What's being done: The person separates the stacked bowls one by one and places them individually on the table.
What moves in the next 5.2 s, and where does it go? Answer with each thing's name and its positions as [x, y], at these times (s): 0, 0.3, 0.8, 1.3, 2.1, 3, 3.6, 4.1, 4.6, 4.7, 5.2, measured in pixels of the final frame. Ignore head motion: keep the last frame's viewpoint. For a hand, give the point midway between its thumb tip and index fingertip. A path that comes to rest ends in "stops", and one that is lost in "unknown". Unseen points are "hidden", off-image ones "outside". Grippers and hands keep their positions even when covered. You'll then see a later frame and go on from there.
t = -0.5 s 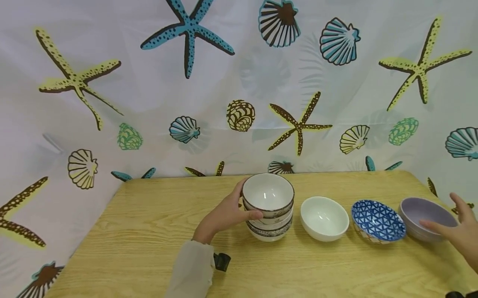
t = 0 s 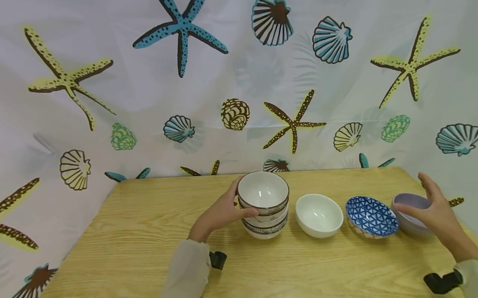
white bowl with dark brown rim: [263, 192] [263, 192] [263, 192] [263, 192] [263, 192] [263, 192] [262, 192] [263, 192] [264, 185] [265, 184] [271, 182]
right hand: [380, 185] [362, 180] [336, 178] [313, 178] [278, 179] [256, 186] [253, 185] [253, 184] [254, 178] [256, 177] [262, 176]

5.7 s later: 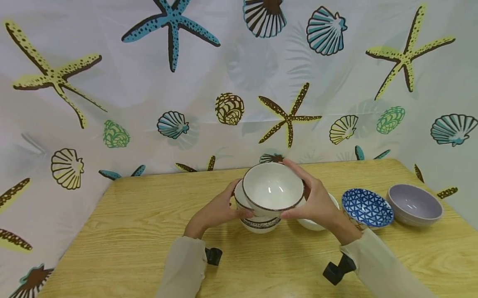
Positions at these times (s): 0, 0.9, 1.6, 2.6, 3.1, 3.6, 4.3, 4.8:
white bowl with dark brown rim: [273, 189] [279, 225] [275, 254] [269, 269] stops
right hand: [264, 180] [271, 212] [268, 235] [259, 246] [259, 246] [264, 242] [272, 222] [270, 205]

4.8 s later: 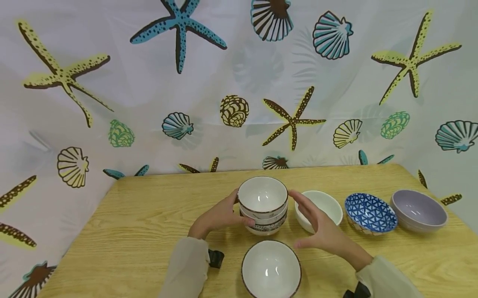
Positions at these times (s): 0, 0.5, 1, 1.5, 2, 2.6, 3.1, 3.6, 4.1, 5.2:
off-white bowl with mottled brown rim: [263, 197] [263, 197] [263, 197] [263, 196] [263, 197] [264, 194] [271, 184] [284, 183] [300, 188] [330, 218]
right hand: [273, 207] [262, 192] [255, 188] [252, 188] [251, 189] [253, 186] [260, 178] [271, 178] [286, 182] [315, 209]

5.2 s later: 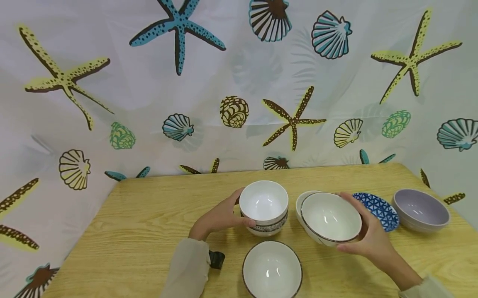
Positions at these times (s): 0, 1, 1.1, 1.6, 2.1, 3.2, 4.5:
off-white bowl with mottled brown rim: [331, 219] [340, 246] [341, 249] [341, 260] [341, 262] stops
right hand: [316, 209] [322, 233] [323, 235] [324, 243] [323, 243] [324, 242] [299, 198]

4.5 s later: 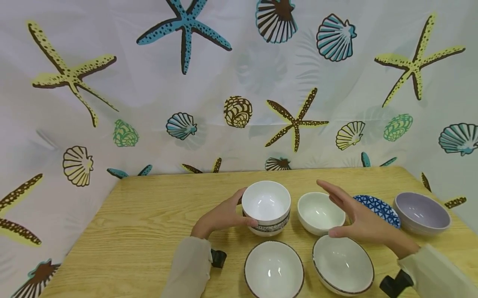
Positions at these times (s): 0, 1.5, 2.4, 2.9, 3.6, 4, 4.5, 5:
bright white bowl: [266, 203] [267, 203] [266, 203] [271, 193] [291, 186] [306, 185] [330, 189] [355, 201]
right hand: [301, 198] [258, 193] [256, 193] [261, 185] [278, 178] [292, 178] [315, 182] [338, 194]

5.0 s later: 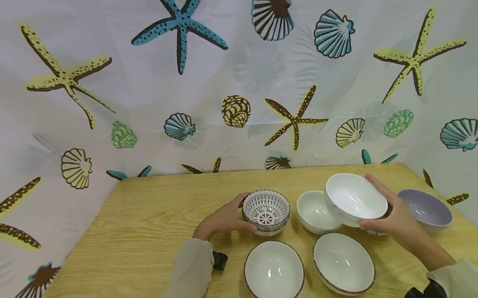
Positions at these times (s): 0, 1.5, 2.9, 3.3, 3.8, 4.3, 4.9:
bright white bowl: [356, 199] [410, 245] [413, 262] stops
right hand: [338, 192] [386, 231] [390, 245] [390, 247] [390, 246] [394, 235] [363, 208]

